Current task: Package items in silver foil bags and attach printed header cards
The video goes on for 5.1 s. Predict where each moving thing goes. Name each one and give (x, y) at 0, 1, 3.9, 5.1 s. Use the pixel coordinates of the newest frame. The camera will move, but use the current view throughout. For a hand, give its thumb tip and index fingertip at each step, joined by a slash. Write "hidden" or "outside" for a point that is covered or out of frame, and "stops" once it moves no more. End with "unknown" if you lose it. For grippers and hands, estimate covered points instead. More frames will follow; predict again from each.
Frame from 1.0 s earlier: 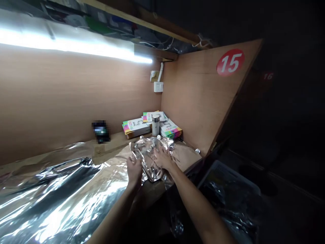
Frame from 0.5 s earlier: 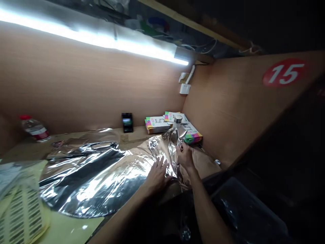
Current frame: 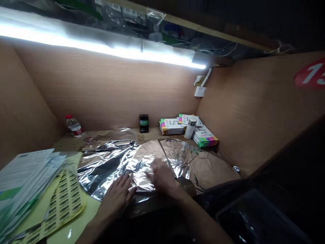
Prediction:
silver foil balloon: (161, 164) (153, 164) (154, 175) (148, 191)
left hand: (133, 187)/(133, 175) (129, 191)/(141, 174) unknown
right hand: (148, 173)/(150, 169) (174, 160)/(176, 159) (179, 179)/(180, 177) (168, 164)/(169, 152)

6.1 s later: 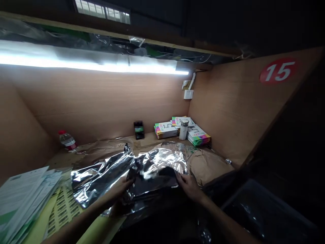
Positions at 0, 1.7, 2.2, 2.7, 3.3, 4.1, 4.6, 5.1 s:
silver foil balloon: (156, 174) (164, 184) (164, 177) (160, 180) (163, 174) (160, 186) (157, 199) (148, 190)
left hand: (137, 179)/(135, 190) (149, 210)/(156, 192) (150, 180)/(151, 179) (144, 183)/(143, 189) (162, 177)/(162, 167) unknown
right hand: (179, 179)/(179, 187) (186, 220)/(175, 205) (181, 179)/(179, 170) (181, 178)/(183, 180) (166, 170)/(167, 160) (194, 174)/(193, 161) (161, 176)/(157, 172) (146, 162)/(145, 165)

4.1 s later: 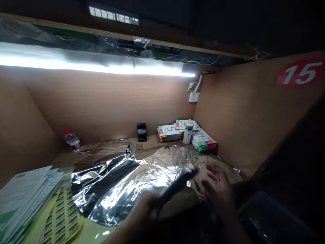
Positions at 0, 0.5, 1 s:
silver foil balloon: (161, 194) (157, 209) (148, 197)
right hand: (198, 185)/(198, 169) (162, 184)/(158, 178) (148, 166)/(146, 169)

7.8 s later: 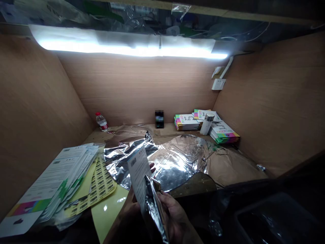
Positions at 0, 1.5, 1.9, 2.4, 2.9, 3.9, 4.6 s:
silver foil balloon: (155, 207) (152, 187) (152, 185) hidden hidden hidden hidden
white printed card sleeve with rainbow stripe: (139, 174) (140, 167) (147, 169) (164, 173) (164, 175) (164, 174) (162, 170)
left hand: (141, 204)/(148, 172) (132, 164)/(150, 157) (138, 163)/(153, 158) (159, 156)/(157, 147) (178, 169)/(175, 156) (162, 190)/(158, 194) (147, 183)/(154, 174)
right hand: (157, 193)/(154, 191) (154, 197)/(153, 179) (159, 193)/(151, 183) (163, 208)/(159, 202) (174, 203)/(174, 186) (172, 188)/(174, 187) (168, 189)/(164, 184)

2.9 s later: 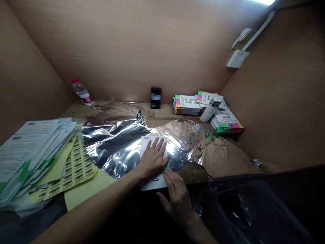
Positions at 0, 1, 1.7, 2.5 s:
left hand: (169, 158)/(168, 144) (148, 180)/(145, 183) (131, 173)/(141, 164) (82, 174)/(91, 167)
right hand: (160, 193)/(162, 177) (161, 178)/(162, 177) (155, 179)/(151, 173) (107, 181)/(109, 185)

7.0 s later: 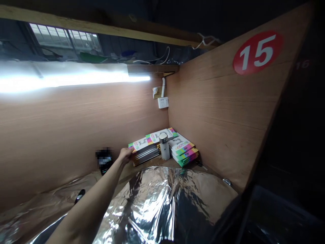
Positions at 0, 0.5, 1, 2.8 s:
left hand: (136, 146)/(135, 149) (142, 152)/(138, 146) outside (189, 188)/(184, 191)

